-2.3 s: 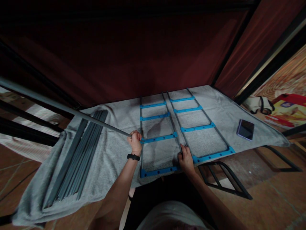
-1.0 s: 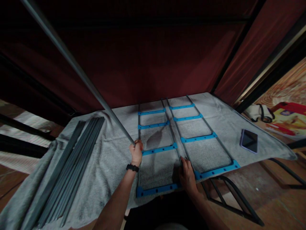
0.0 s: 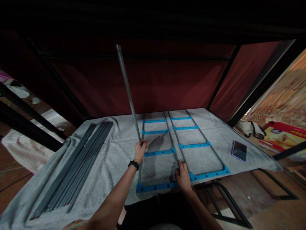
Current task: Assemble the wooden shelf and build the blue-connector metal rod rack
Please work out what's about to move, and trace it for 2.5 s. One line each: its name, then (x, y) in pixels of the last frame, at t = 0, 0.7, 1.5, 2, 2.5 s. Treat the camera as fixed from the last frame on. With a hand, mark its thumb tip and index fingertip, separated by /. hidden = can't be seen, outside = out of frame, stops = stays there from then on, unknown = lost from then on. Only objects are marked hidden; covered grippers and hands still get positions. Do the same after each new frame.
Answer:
gray metal rod: hidden (94, 154) (107, 125) (95, 99) (106, 91)
left hand: (147, 142)/(146, 146) (90, 173)/(91, 170) (105, 152)/(103, 155) (131, 121)/(129, 128) (135, 112)/(133, 119)

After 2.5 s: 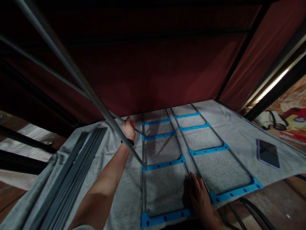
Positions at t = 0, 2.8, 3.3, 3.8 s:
gray metal rod: (81, 93) (122, 66) (123, 71) (126, 76)
left hand: (129, 116)/(128, 125) (144, 105)/(141, 112) (143, 104)/(141, 111) (145, 106)/(143, 108)

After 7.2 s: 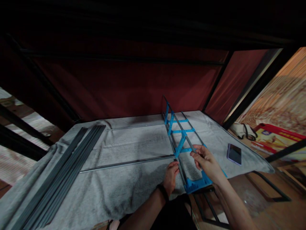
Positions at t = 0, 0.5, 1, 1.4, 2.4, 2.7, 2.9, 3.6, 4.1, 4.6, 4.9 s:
ladder-like rack side frame with blue connectors: (190, 142) (190, 142) (190, 142) (188, 141) (208, 134) (228, 129) (233, 127) (151, 140) (119, 147) (83, 164) (66, 162)
left hand: (178, 166)/(178, 164) (176, 165)/(176, 161) (176, 172)/(175, 169) (166, 178)/(166, 175) (161, 184)/(161, 182) (160, 185)/(161, 182) (159, 186)/(160, 183) (112, 192)/(125, 186) (76, 208)/(87, 195) (29, 209)/(43, 199) (18, 205)/(32, 195)
right hand: (191, 151)/(193, 148) (190, 151)/(192, 147) (203, 150)/(199, 148) (215, 168)/(215, 164) (249, 158)/(250, 157) (275, 172)/(280, 175) (289, 193)/(292, 194) (206, 198)/(208, 195) (161, 186)/(163, 185) (121, 205)/(117, 205) (129, 180)/(124, 179)

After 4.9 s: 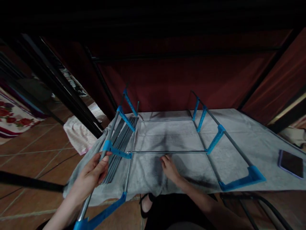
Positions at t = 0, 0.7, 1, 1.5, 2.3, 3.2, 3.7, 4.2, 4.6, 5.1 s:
ladder-like rack side frame with blue connectors: (122, 139) (111, 141) (113, 142) (109, 144) (125, 144) (119, 143) (116, 141) (116, 141) (116, 141) (119, 139)
left hand: (111, 157)/(112, 155) (93, 156)/(97, 155) (95, 156)/(98, 156) (92, 155)/(94, 154) (107, 152)/(110, 155) (105, 152)/(106, 155) (99, 147)/(102, 148) unknown
right hand: (163, 163)/(159, 162) (163, 154)/(158, 152) (163, 154)/(158, 152) (164, 154)/(159, 153) (165, 156)/(160, 154) (165, 157)/(160, 155) (165, 157)/(160, 155) (166, 158)/(160, 156) (165, 159)/(160, 155) (163, 158)/(159, 155)

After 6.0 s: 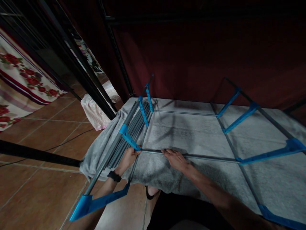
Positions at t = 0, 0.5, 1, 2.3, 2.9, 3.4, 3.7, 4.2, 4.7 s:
ladder-like rack side frame with blue connectors: (137, 128) (137, 128) (137, 128) (139, 127) (131, 132) (127, 132) (128, 130) stops
left hand: (141, 151)/(142, 150) (141, 151)/(142, 148) (135, 158)/(134, 149) (161, 173)/(165, 162) (153, 113)/(148, 110) (152, 111)/(150, 109) stops
right hand: (169, 156)/(162, 152) (168, 157)/(162, 152) (194, 164)/(188, 157) (203, 130)/(198, 128) (185, 116)/(182, 112) (180, 114)/(177, 114) stops

